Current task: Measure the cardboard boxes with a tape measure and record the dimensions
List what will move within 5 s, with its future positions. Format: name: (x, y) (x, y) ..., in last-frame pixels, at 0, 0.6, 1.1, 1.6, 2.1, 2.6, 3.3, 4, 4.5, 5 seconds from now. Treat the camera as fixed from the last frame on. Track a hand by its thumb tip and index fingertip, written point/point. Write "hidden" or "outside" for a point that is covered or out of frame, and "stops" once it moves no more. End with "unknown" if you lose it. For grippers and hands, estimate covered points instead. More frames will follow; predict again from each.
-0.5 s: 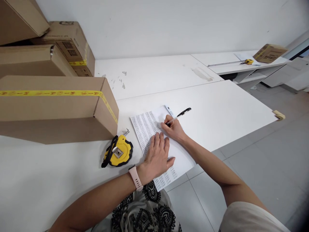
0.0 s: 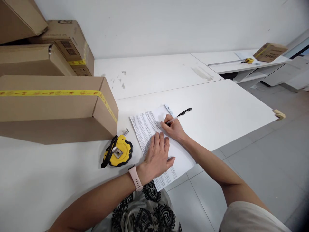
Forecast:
black and clear pen: (178, 117) (178, 116) (181, 121) (160, 143) stops
yellow and black tape measure: (119, 151) (119, 151) (119, 151) (119, 151) (105, 167) outside outside (85, 132) (90, 129) (77, 135)
plain cardboard box with yellow tape stripe: (60, 108) (60, 108) (60, 108) (60, 108) (60, 108) (60, 108) (90, 154) (79, 171) stops
left hand: (174, 157)/(167, 137) (174, 157)/(167, 137) (174, 157)/(167, 137) (161, 165)/(160, 154) (111, 179)/(96, 148) outside unknown
right hand: (161, 123)/(166, 125) (161, 124)/(166, 126) (162, 119)/(164, 121) (163, 121)/(156, 114) (154, 121)/(152, 113) (107, 138)/(115, 111) (126, 116)/(124, 111) (127, 101)/(119, 105) (104, 98)/(109, 112) unknown

